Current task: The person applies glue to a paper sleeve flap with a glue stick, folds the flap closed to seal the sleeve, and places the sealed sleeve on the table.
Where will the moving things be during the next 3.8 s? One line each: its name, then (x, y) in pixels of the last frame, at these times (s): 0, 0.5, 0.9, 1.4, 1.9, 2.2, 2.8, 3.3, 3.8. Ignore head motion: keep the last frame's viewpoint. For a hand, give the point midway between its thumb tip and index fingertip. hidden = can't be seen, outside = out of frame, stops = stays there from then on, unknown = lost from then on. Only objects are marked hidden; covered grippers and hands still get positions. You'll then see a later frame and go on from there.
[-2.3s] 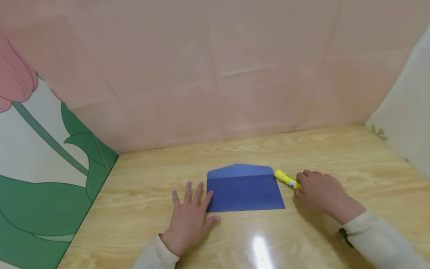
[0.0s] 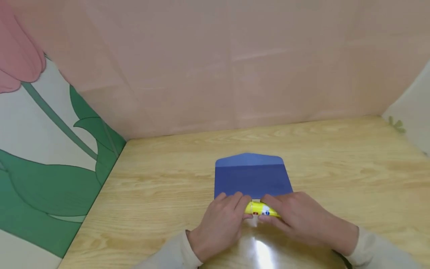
yellow glue stick: (264, 210) (264, 209) (266, 211) (267, 211) (267, 212) (267, 214) (268, 214) (269, 214) (272, 197)
yellow glue stick cap: (248, 208) (248, 208) (251, 210) (251, 210) (249, 211) (248, 212) (248, 212) (247, 213) (233, 197)
left hand: (259, 208) (259, 208) (260, 210) (261, 210) (259, 213) (257, 214) (256, 213) (255, 214) (246, 198)
right hand: (271, 215) (272, 218) (275, 221) (275, 222) (274, 222) (273, 221) (274, 221) (275, 221) (282, 203)

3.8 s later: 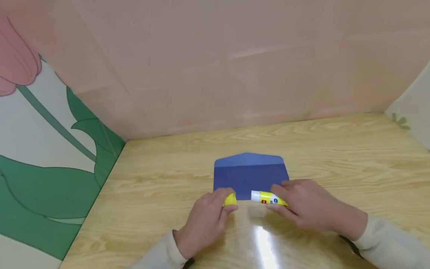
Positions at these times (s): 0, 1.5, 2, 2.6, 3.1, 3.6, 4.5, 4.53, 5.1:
yellow glue stick: (271, 198) (269, 207) (269, 207) (266, 217) (264, 216) (263, 218) (255, 199) stops
yellow glue stick cap: (230, 200) (197, 186) stops
left hand: (244, 199) (208, 187) (210, 184) (272, 220) (268, 218) (267, 219) (257, 203) stops
right hand: (281, 205) (279, 212) (279, 212) (271, 223) (271, 223) (270, 224) (275, 201) stops

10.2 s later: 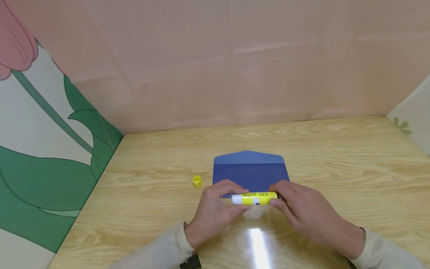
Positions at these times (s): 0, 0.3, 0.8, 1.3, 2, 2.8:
yellow glue stick: (255, 199) (256, 201) (270, 218) (275, 222) (280, 212) (267, 179)
left hand: (258, 202) (261, 204) (271, 222) (273, 224) (239, 196) (243, 208)
right hand: (277, 198) (280, 201) (275, 227) (276, 229) (281, 219) (273, 186)

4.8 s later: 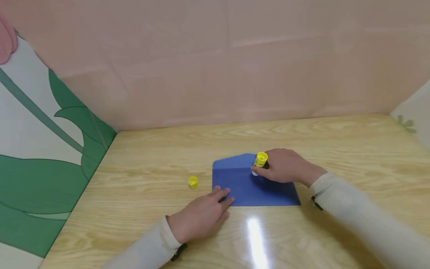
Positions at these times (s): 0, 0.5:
yellow glue stick: (259, 163) (291, 162)
right hand: (270, 172) (296, 171)

